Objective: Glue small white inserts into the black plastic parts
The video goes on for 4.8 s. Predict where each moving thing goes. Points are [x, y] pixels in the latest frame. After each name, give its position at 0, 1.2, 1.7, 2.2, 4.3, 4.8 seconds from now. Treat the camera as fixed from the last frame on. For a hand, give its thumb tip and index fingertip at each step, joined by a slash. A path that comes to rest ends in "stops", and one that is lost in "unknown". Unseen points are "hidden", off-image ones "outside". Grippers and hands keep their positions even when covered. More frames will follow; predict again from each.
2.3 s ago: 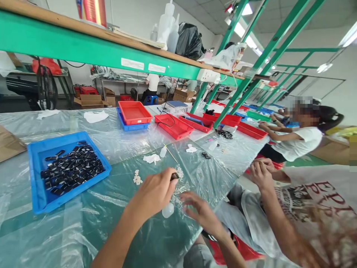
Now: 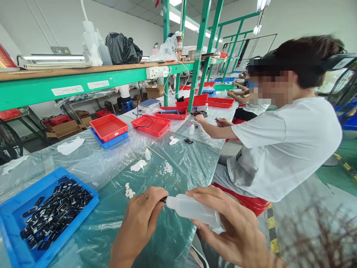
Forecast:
small black plastic part: [164, 199] [161, 201] [144, 188] [133, 181] hidden [114, 189]
translucent glue squeeze bottle: [192, 209] [170, 198] stops
thin wooden stick: [156, 153] [156, 153] [156, 153] [155, 150] [203, 211] [155, 205]
left hand: [160, 202]/[169, 198] [163, 201]/[167, 198] [148, 187]/[152, 186] [138, 181]/[140, 180] unknown
right hand: [196, 220]/[193, 197] [172, 205]/[169, 197] [174, 180]/[171, 175] [154, 139]/[152, 141] [168, 149]/[164, 153] [156, 216]/[149, 200]

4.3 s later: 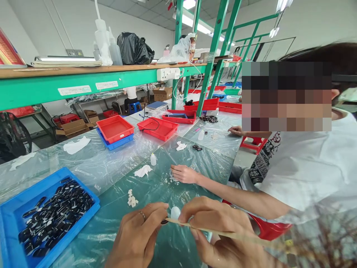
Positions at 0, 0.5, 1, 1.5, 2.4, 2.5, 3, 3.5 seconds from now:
small black plastic part: hidden [116, 203] [110, 205] [123, 212] [144, 211] [145, 210] [142, 215] [145, 206]
thin wooden stick: [215, 232] [159, 219] [153, 240] stops
right hand: [177, 156]/[173, 161] [163, 238]/[154, 216] [136, 206]/[138, 202] [131, 208]/[134, 205] [154, 210]/[146, 207] [154, 214]/[145, 209] [182, 175]/[181, 178] [175, 181]/[178, 184]

